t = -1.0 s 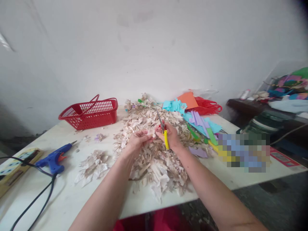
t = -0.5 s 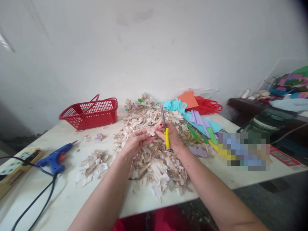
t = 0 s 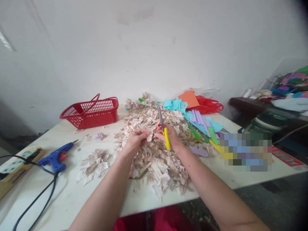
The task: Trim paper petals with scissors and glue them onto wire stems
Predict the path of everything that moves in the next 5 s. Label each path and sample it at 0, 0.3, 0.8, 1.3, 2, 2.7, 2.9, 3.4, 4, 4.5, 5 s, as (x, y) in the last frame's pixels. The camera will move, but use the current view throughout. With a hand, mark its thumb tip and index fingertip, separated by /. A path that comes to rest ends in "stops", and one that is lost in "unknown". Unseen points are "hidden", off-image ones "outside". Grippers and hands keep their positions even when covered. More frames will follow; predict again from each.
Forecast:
small beige paper petal: (150, 135) (153, 137) (154, 132) (152, 131) (149, 134) (148, 133) (148, 133) (152, 135) (150, 132) (145, 129) (136, 124)
left hand: (151, 133)/(149, 134) (154, 136)/(151, 136) (156, 138)/(152, 130) (154, 134)/(152, 136) (154, 139)/(151, 138) (150, 135)/(148, 129) (150, 135)/(149, 128) (153, 133)/(150, 136) (148, 133)/(148, 132) (143, 130)/(142, 130) (135, 126)/(134, 128)

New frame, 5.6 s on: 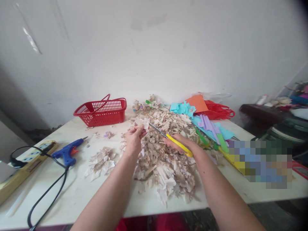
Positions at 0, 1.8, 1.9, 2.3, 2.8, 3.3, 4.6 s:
scissors with red and yellow handles: (167, 136) hidden (173, 128) (172, 130) (173, 127) (171, 128) (166, 139)
small beige paper petal: (145, 126) (151, 131) (154, 133) (158, 140) (160, 134) (148, 132) (147, 132)
left hand: (144, 126)/(142, 129) (152, 131)/(149, 133) (154, 134)/(152, 135) (160, 140)/(156, 142) (158, 137)/(155, 138) (152, 130)/(149, 133) (149, 130)/(148, 131)

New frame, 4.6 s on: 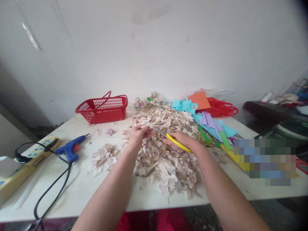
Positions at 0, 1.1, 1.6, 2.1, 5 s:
scissors with red and yellow handles: (167, 136) hidden hidden (173, 126) (140, 129)
left hand: (151, 127)/(150, 128) (156, 130)/(152, 126) (158, 131)/(154, 131) (156, 129)/(155, 125) (131, 123)/(136, 123)

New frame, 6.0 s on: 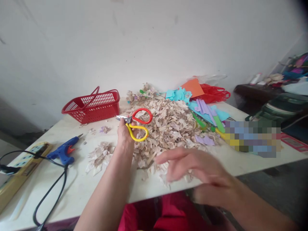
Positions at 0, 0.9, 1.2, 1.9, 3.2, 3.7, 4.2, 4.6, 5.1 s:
scissors with red and yellow handles: (134, 123) (134, 123) (135, 124) (135, 122) (171, 107) (180, 105) (180, 105) (168, 116) (170, 114)
left hand: (123, 117)/(128, 117) (126, 119)/(129, 119) (126, 119)/(129, 119) (121, 115)/(131, 115) (152, 122)/(148, 116) (150, 127)/(149, 120) (147, 120)/(144, 119) (147, 119)/(143, 117) (153, 122)/(150, 120)

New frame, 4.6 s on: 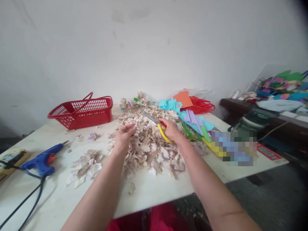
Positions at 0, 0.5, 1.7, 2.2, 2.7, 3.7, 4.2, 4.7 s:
scissors with red and yellow handles: (159, 125) (160, 123) (165, 119) (162, 122) (162, 121) (160, 124) (157, 126) (159, 123)
left hand: (138, 127)/(135, 126) (144, 131)/(142, 129) (148, 135)/(149, 124) (148, 132)/(148, 134) (148, 132)/(147, 139) (150, 134)/(151, 142) (149, 134)/(145, 143) (147, 132)/(143, 139)
right hand: (160, 129)/(157, 121) (159, 128)/(158, 119) (157, 127)/(158, 118) (155, 129)/(154, 122) (154, 129)/(155, 121) (152, 133)/(152, 123) (151, 133)/(150, 124) (151, 129)/(152, 120)

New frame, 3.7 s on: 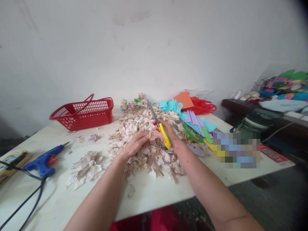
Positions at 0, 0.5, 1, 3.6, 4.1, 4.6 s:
scissors with red and yellow handles: (160, 125) (157, 127) (159, 124) hidden (148, 138) (147, 138)
small beige paper petal: (152, 135) (150, 135) (148, 131) (130, 125) stops
left hand: (150, 135)/(151, 144) (149, 135)/(145, 144) (147, 133)/(144, 140) (127, 126)/(126, 129) unknown

